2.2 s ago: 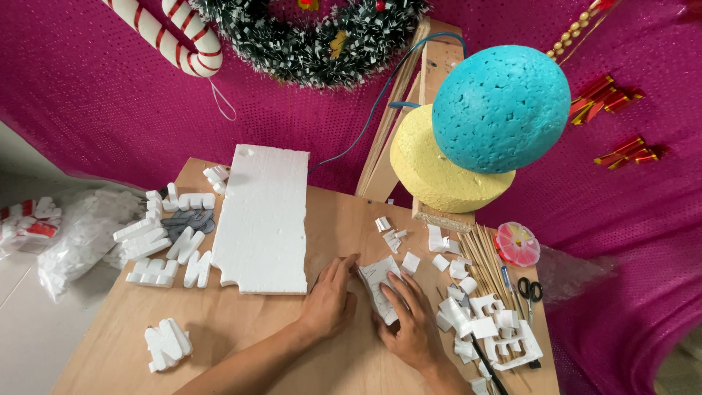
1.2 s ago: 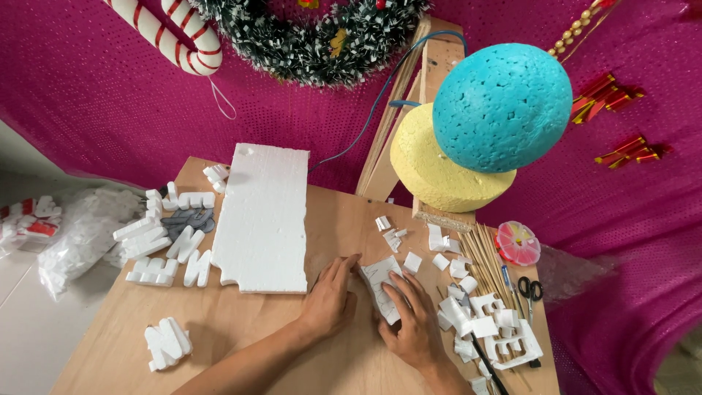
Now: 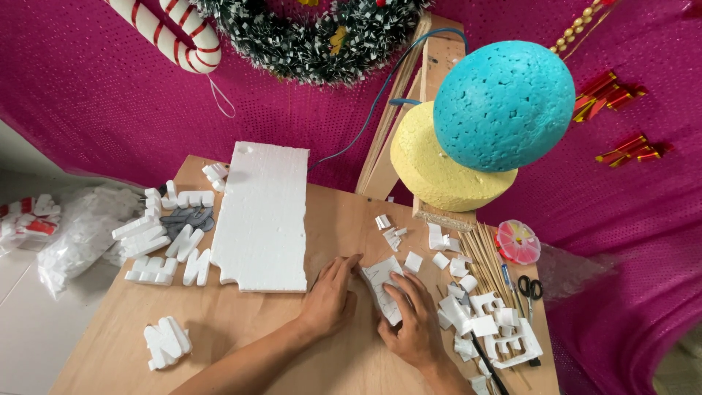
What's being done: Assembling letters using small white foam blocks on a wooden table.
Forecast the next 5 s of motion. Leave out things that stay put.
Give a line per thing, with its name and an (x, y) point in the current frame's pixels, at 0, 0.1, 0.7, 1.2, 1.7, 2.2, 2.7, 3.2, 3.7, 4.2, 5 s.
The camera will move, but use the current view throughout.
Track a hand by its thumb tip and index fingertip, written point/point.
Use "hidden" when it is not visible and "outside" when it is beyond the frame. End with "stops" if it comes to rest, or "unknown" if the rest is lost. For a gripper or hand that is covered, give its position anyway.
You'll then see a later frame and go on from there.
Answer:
white foam block with pen markings: (385, 287) (385, 288) (385, 288) (386, 288) (384, 289) (383, 290) (381, 291) (378, 302) (376, 344) (387, 367) (398, 348)
small white foam offcut: hidden hidden hidden hidden hidden hidden hidden hidden (344, 366) (309, 360) (273, 359)
left hand: (341, 295)/(358, 258) (341, 296)/(359, 258) (341, 296)/(359, 258) (341, 295)/(359, 258) (341, 295)/(359, 259) (341, 295)/(359, 259) (341, 294)/(359, 258) (350, 297)/(359, 263) (339, 357)/(352, 330) (317, 344)/(324, 337) (343, 365)/(359, 352)
right hand: (386, 315)/(385, 286) (386, 315)/(385, 287) (386, 317)/(385, 288) (386, 317)/(385, 289) (387, 317)/(384, 290) (388, 319)/(384, 290) (387, 320)/(382, 293) (379, 330)/(380, 306) (381, 377)/(378, 352) (388, 381)/(395, 352) (421, 355)/(400, 321)

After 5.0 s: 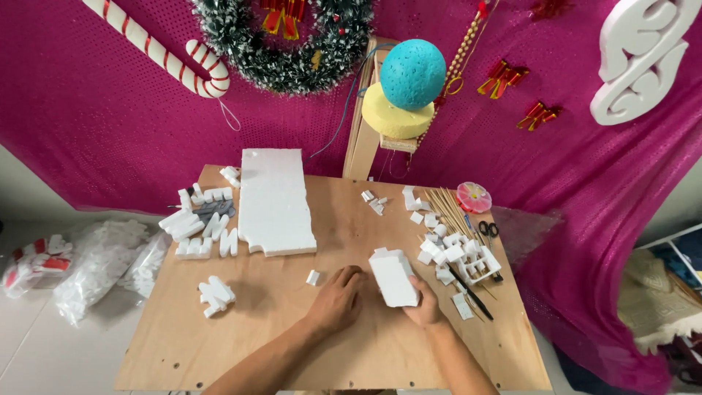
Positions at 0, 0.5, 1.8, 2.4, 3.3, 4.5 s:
white foam block with pen markings: (394, 278) (401, 256) (380, 226) (399, 224) (413, 224) (381, 190)
left hand: (354, 291)/(365, 279) (349, 289)/(346, 263) (340, 299)/(348, 279) (321, 305)/(312, 277) (402, 304)/(408, 269) (337, 260)/(337, 232)
right hand: (411, 276)/(392, 260) (406, 261)/(404, 246) (377, 240)/(385, 221) (398, 240)/(411, 219) (410, 231)/(421, 216) (392, 189)/(387, 189)

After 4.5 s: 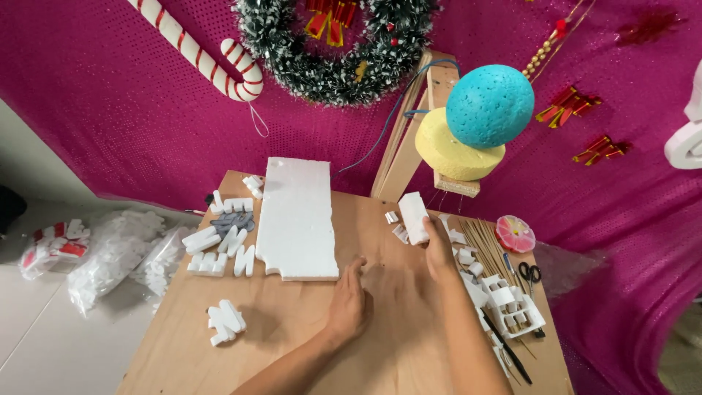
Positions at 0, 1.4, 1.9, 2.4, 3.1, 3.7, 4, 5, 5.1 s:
white foam block with pen markings: (415, 218) (400, 244) stops
left hand: (360, 294)/(363, 262) (363, 277)/(366, 245) (381, 237)/(391, 233) (384, 239)/(390, 229) (385, 241)/(389, 234) stops
right hand: (427, 219)/(420, 217) (406, 262)/(404, 245) (409, 267)/(404, 247) (408, 266)/(405, 249) (403, 262)/(404, 249) stops

